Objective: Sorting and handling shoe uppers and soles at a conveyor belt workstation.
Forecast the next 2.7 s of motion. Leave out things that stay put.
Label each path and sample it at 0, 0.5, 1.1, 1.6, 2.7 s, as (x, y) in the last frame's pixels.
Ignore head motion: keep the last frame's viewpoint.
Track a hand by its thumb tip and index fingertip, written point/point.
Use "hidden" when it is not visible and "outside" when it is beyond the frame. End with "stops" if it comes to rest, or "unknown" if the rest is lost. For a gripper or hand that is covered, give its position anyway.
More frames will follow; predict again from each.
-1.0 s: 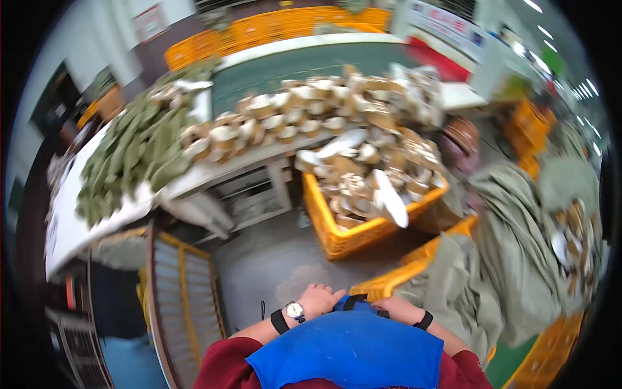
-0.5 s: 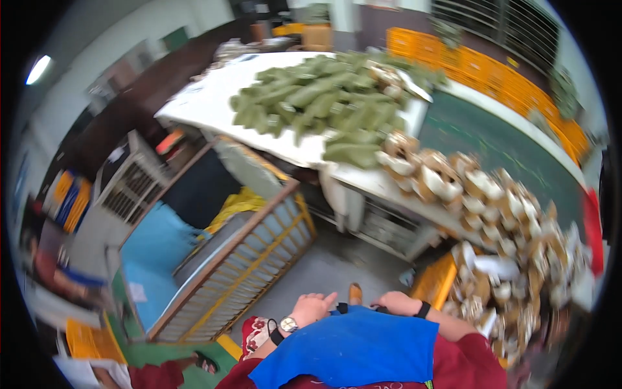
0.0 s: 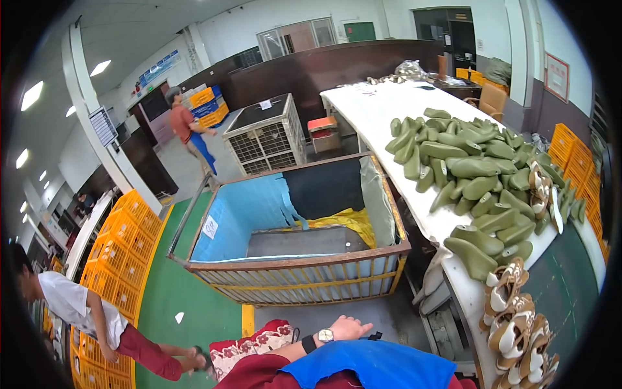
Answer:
left hand: (355, 339)/(371, 324) (394, 303)/(411, 300) (403, 348)/(408, 364) outside outside
right hand: (425, 363)/(426, 363) (414, 361)/(413, 361) outside unknown

